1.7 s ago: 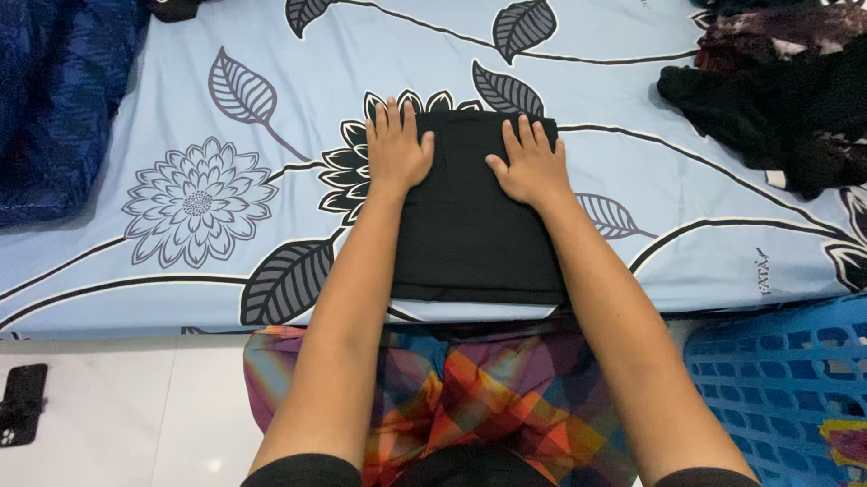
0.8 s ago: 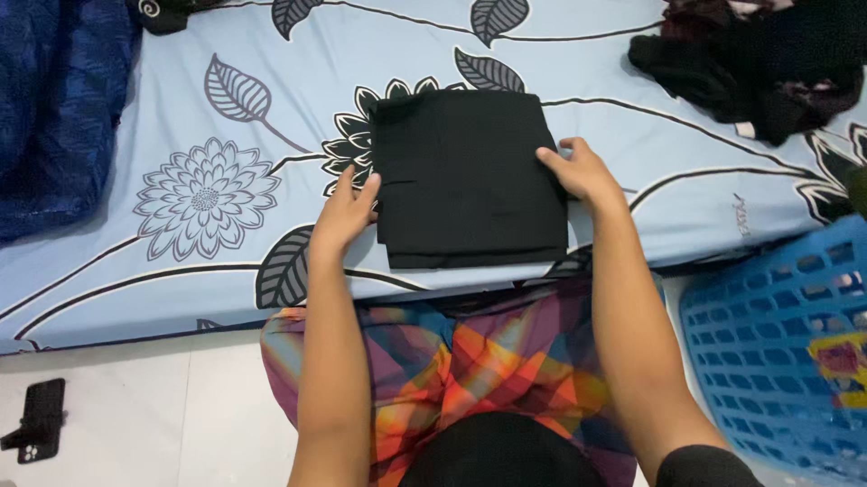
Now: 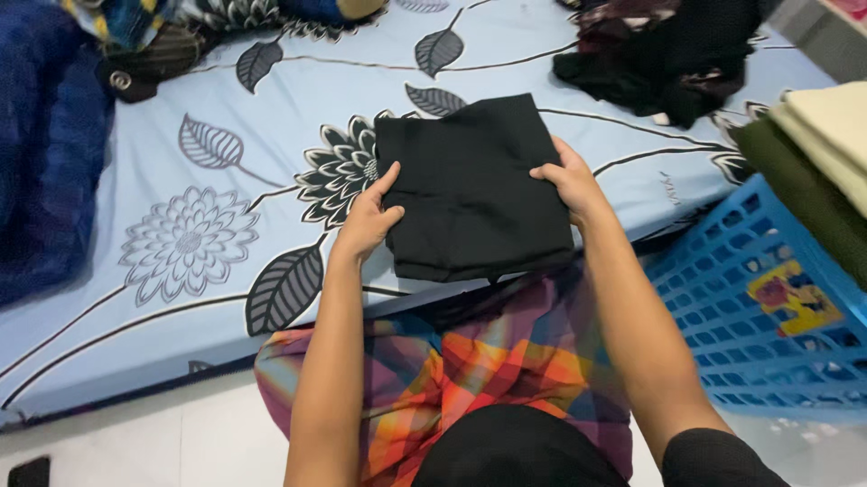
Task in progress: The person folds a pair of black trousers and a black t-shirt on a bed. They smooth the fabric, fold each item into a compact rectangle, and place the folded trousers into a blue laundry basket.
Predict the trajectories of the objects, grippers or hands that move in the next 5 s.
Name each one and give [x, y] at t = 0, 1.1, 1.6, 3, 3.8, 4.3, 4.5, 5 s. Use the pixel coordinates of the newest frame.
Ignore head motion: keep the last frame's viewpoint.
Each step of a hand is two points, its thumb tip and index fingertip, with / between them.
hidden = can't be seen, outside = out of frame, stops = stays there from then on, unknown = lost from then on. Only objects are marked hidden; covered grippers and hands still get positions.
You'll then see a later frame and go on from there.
folded black trousers: [474, 189] outside outside outside stops
stack of folded cream and green clothes: [820, 169] [820, 169] [820, 169] [820, 169] outside outside outside outside
left hand: [401, 215]/[398, 165] outside outside [839, 57]/[820, 95] [826, 100]/[801, 128] [846, 130]/[821, 103] [844, 133]/[830, 103] [844, 121]/[841, 94]
right hand: [536, 174]/[531, 137] outside outside outside outside outside outside outside

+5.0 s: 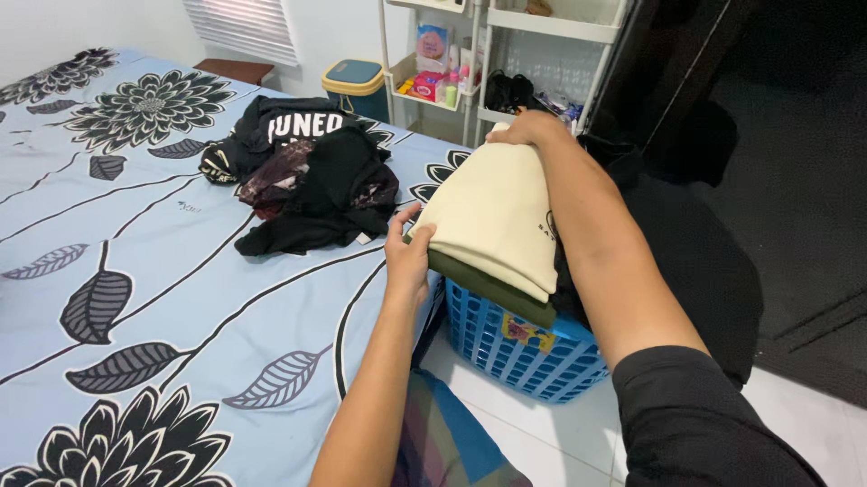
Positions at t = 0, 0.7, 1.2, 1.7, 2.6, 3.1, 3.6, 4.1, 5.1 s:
folded black trousers: [684, 250] [684, 250] [664, 247] [645, 247] [632, 254] [615, 243] [635, 257] stops
stack of folded cream and green clothes: [494, 216] [491, 201] [492, 192] [488, 193] [485, 191] [481, 186] [481, 199] stops
left hand: [430, 226]/[418, 203] [415, 228]/[408, 213] [409, 228]/[407, 220] [408, 230]/[385, 218] [408, 237]/[389, 224] [410, 229]/[381, 218] [659, 302]/[656, 235] [638, 372]/[628, 287] outside/[398, 436]
right hand: [487, 141]/[515, 135] [494, 67]/[505, 81] [644, 159]/[639, 147] [614, 159]/[609, 153] [603, 180]/[627, 163] [580, 160]/[609, 139] [635, 145]/[622, 137] [580, 200]/[593, 166] [433, 484]/[412, 407]

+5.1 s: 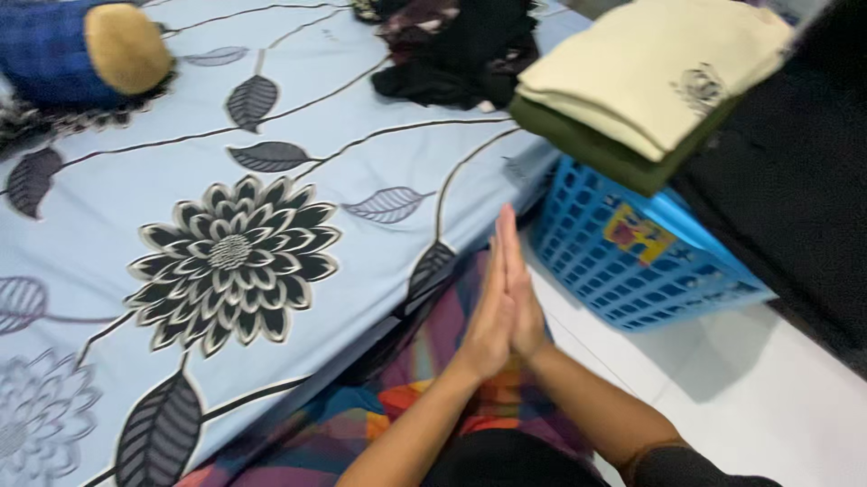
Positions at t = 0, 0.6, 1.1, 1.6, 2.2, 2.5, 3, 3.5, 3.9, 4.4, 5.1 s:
black t-shirt with grey stripes: hidden hidden hidden hidden [427, 17] [427, 17] [427, 17] [424, 32] [423, 34] [399, 39] [420, 51]
crumpled black garment: [461, 57] [461, 57] [461, 57] [475, 44] [510, 76] [497, 94] stops
maroon patterned garment: [417, 20] [417, 20] [417, 20] [417, 20] [472, 50] [466, 45] [475, 52] stops
left hand: [507, 297]/[498, 235] [304, 242]/[292, 213] [301, 233]/[287, 201] [302, 227]/[288, 193] [295, 235]/[282, 201] stops
right hand: [520, 274]/[512, 221] [407, 165]/[419, 129] [395, 109]/[387, 69] [436, 93]/[440, 62] [468, 111]/[497, 84] [427, 112]/[445, 63] [417, 73]/[433, 38] [432, 69]/[438, 60] [429, 73]/[438, 67] [395, 90]/[397, 77] [410, 67]/[424, 76]

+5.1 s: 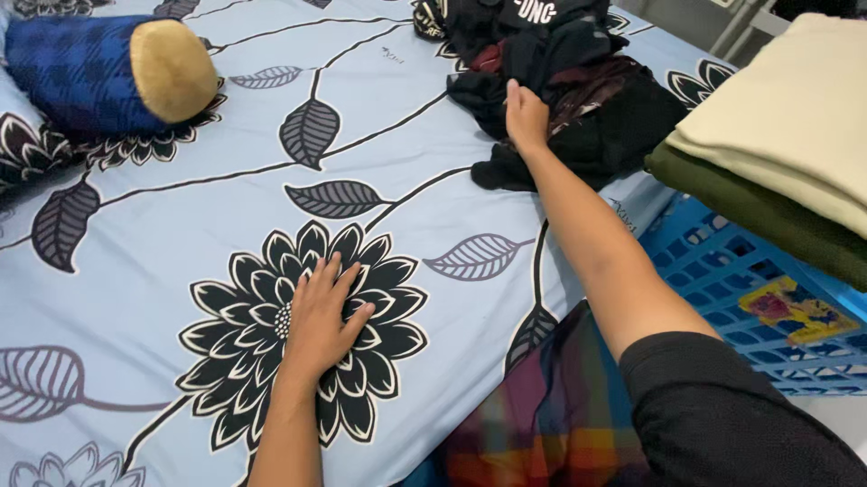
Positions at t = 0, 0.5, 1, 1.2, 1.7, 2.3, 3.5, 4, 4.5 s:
black t-shirt with grey stripes: [515, 78] [500, 84] [407, 199] [408, 232] [432, 287] [444, 293] [428, 255] [436, 266] [441, 277]
left hand: [372, 307]/[355, 264] [374, 304]/[358, 263] [363, 312]/[314, 260] [370, 329]/[351, 280] [379, 364]/[375, 351] [373, 370]/[364, 366] [388, 428]/[381, 400] [429, 396]/[383, 341] [409, 370]/[403, 360]
right hand: [493, 92]/[505, 100] [475, 94]/[482, 97] [358, 292]/[357, 288] [363, 328]/[364, 319] [426, 369]/[408, 338] [461, 332]/[438, 307] [449, 285]/[441, 256] [471, 322]/[445, 301] [482, 316]/[461, 295]

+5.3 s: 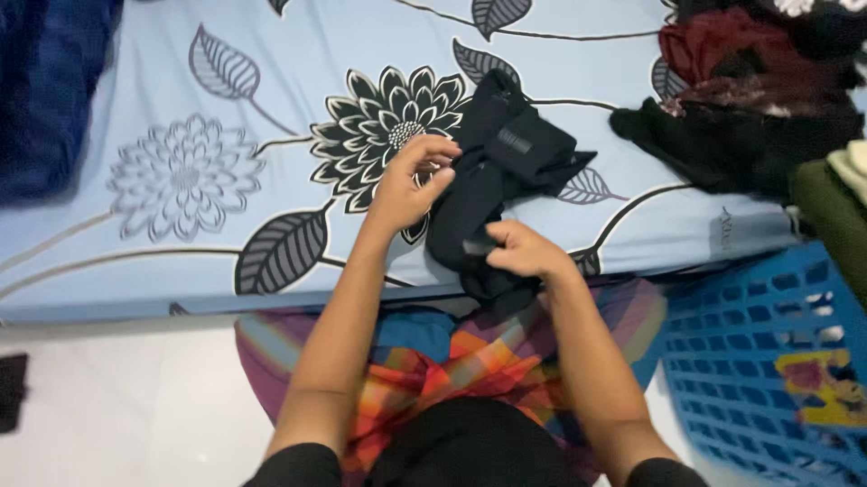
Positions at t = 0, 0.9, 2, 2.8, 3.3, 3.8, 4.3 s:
black t-shirt with grey stripes: [494, 176] [449, 175] [461, 193] [501, 30] outside [442, 142] [449, 139]
left hand: [451, 178]/[456, 158] [356, 146]/[345, 147] [223, 141]/[232, 157] outside outside [316, 304]/[301, 285] [365, 148]/[363, 129]
right hand: [492, 259]/[477, 254] [491, 246]/[495, 238] [626, 191]/[624, 163] outside outside [651, 196]/[657, 184] [616, 193]/[626, 200]

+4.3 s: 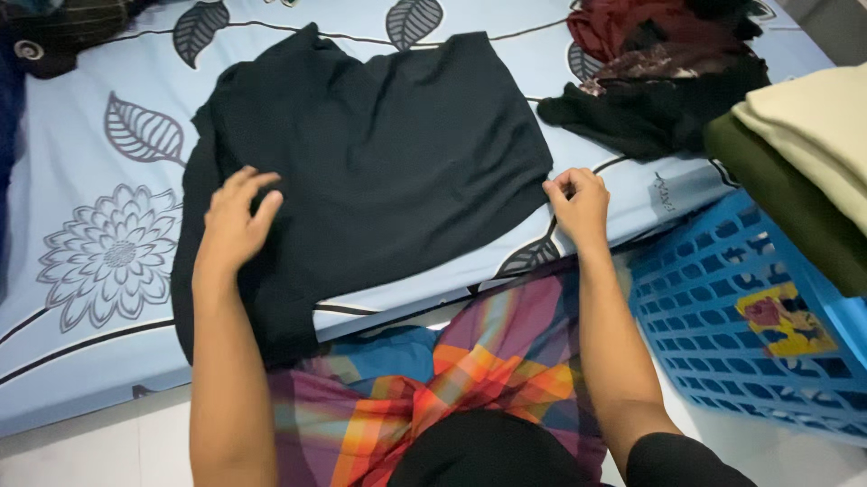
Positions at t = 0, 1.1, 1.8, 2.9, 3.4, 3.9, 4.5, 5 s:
black t-shirt with grey stripes: [366, 169] [372, 193] [399, 207] [397, 212] [411, 210] [428, 213] [417, 221] [397, 209]
left hand: [277, 199]/[272, 179] [174, 302]/[162, 326] [180, 259]/[146, 258] [182, 124]/[168, 137] [237, 50]/[215, 34] [262, 99]/[247, 92] [136, 35]/[160, 76] [180, 96]/[175, 111]
right hand: [548, 185]/[558, 189] [570, 238]/[583, 245] [573, 162]/[586, 149] [503, 58]/[519, 57] [500, 61]/[516, 64] [508, 68]/[520, 66] [504, 58]/[517, 60] [492, 62]/[505, 54]

